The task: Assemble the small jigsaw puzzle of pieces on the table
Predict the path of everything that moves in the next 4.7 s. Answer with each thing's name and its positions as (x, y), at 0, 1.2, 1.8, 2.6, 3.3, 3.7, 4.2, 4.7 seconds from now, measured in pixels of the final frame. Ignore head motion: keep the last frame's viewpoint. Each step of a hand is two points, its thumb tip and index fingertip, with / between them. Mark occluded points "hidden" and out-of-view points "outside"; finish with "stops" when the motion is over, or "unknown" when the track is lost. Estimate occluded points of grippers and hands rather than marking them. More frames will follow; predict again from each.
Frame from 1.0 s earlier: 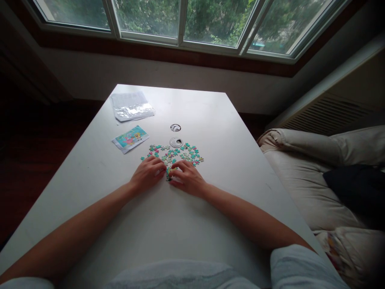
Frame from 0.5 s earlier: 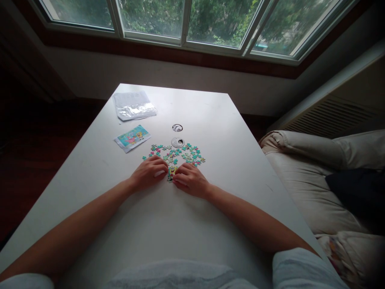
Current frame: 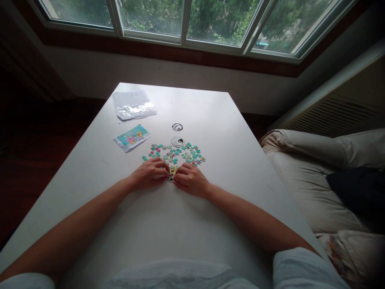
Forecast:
small teal and yellow jigsaw piece: hidden hidden hidden (188, 145) (188, 145) (188, 144) (189, 145) (180, 163)
left hand: (167, 177)/(169, 179) (166, 181)/(172, 182) (167, 185)/(177, 179) (161, 164)/(164, 163) (156, 157)/(157, 155) (157, 159)/(161, 153) (168, 179)/(175, 178) (167, 175)/(176, 172)
right hand: (174, 183)/(175, 181) (175, 181)/(173, 182) (182, 168)/(182, 170) (185, 165)/(183, 168) (191, 157)/(188, 159) (189, 147)/(186, 144) (188, 147)/(187, 145) (182, 166)/(181, 163)

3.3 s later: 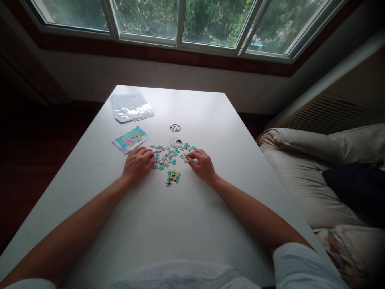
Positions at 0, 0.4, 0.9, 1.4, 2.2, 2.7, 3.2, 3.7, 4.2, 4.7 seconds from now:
partly assembled cartoon puzzle section: (173, 177) (173, 177) (173, 176) (175, 169) stops
small teal and yellow jigsaw piece: (186, 145) (186, 145) (187, 145) (178, 163) (176, 169) (178, 171) (178, 173) hidden hidden hidden
left hand: (155, 158)/(156, 157) (156, 160)/(160, 155) (168, 180)/(175, 179) (166, 176)/(175, 172) (167, 176)/(174, 175) (167, 176)/(174, 175) (168, 177)/(176, 175) (152, 152)/(154, 150) stops
right hand: (189, 157)/(187, 160) (187, 148)/(185, 144) (186, 148)/(185, 146) (181, 166)/(180, 164) (178, 172)/(178, 173) (180, 176)/(179, 179) (181, 178)/(180, 180) (180, 177)/(181, 181) (180, 177)/(180, 181) (182, 171)/(181, 174)

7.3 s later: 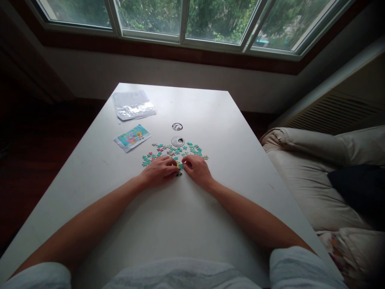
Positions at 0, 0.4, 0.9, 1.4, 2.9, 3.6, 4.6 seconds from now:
partly assembled cartoon puzzle section: (179, 169) (179, 169) (179, 169) (179, 170) (183, 178) (177, 175) (177, 175)
small teal jigsaw piece: (182, 165) (182, 165) (181, 166) (181, 167) hidden (184, 173) (184, 173)
left hand: (176, 173)/(179, 172) (176, 172)/(179, 172) (176, 172)/(178, 173) (176, 172)/(177, 174) (180, 191)/(187, 182) (165, 176)/(169, 174) (169, 178)/(171, 178)
right hand: (185, 164)/(183, 164) (183, 165)/(182, 165) (183, 165)/(182, 167) (183, 167)/(184, 169) (206, 148)/(203, 149) (196, 164)/(194, 165) (194, 169)/(192, 166)

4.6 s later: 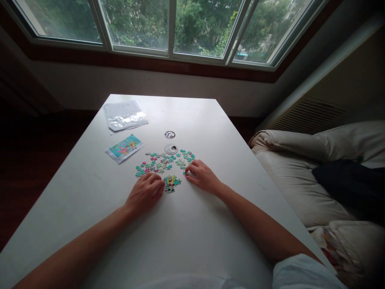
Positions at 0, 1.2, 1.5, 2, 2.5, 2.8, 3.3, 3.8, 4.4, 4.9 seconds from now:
small multicolored jigsaw piece: (186, 172) (174, 181) (166, 180) (162, 179) (162, 178) (162, 180) (164, 180) (164, 180) (164, 182) (164, 183)
left hand: (163, 187)/(165, 187) (168, 186)/(170, 184) (163, 181)/(164, 180) (161, 180)/(162, 179) (159, 178)/(161, 177) (160, 186)/(163, 185) (161, 187)/(166, 185) stops
right hand: (187, 177)/(186, 173) (175, 185)/(178, 184) (170, 183)/(171, 183) (172, 182)/(172, 183) (170, 183)/(170, 184) (171, 184)/(170, 184) (172, 185)/(169, 184) stops

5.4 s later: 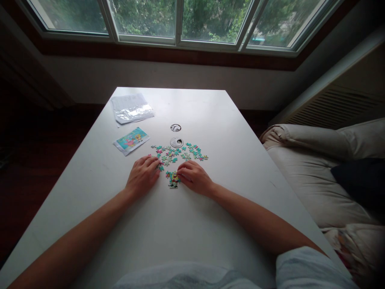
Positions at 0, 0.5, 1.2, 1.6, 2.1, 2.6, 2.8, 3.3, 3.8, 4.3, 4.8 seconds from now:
small teal and pink jigsaw piece: hidden hidden (155, 170) (155, 171) (155, 172) (166, 171) (170, 175) (171, 175) (167, 173) (171, 174) (171, 174)
left hand: (159, 170)/(162, 163) (158, 169)/(161, 167) (157, 171)/(158, 169) (157, 172)/(158, 170) (156, 172)/(157, 172) (167, 174)/(166, 170) (170, 176)/(168, 175) (170, 177)/(168, 177) (164, 173)/(166, 172) (169, 177)/(171, 171) (170, 176)/(168, 173)
right hand: (178, 176)/(177, 178) (183, 170)/(181, 171) (183, 171)/(181, 173) (181, 171)/(181, 173) (181, 172)/(181, 174) (177, 177)/(176, 179) (174, 181)/(174, 181) (174, 180)/(174, 180) (176, 176)/(177, 178) (173, 181)/(173, 181) (173, 179)/(175, 180)

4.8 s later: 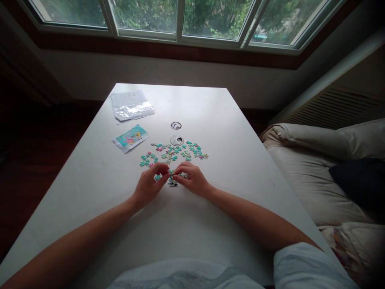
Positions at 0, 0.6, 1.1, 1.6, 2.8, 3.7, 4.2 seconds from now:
partly assembled cartoon puzzle section: (173, 179) (174, 178) (174, 178) (174, 178) (175, 177) (176, 173) (176, 172)
left hand: (169, 174)/(168, 171) (166, 175)/(167, 175) (168, 175)/(169, 174) (165, 177)/(167, 177) (168, 182)/(172, 178) stops
right hand: (173, 177)/(174, 178) (175, 174)/(176, 176) (175, 174)/(176, 176) (177, 173)/(177, 175) (178, 173)/(178, 175) (192, 159)/(191, 158) (198, 157)/(198, 156)

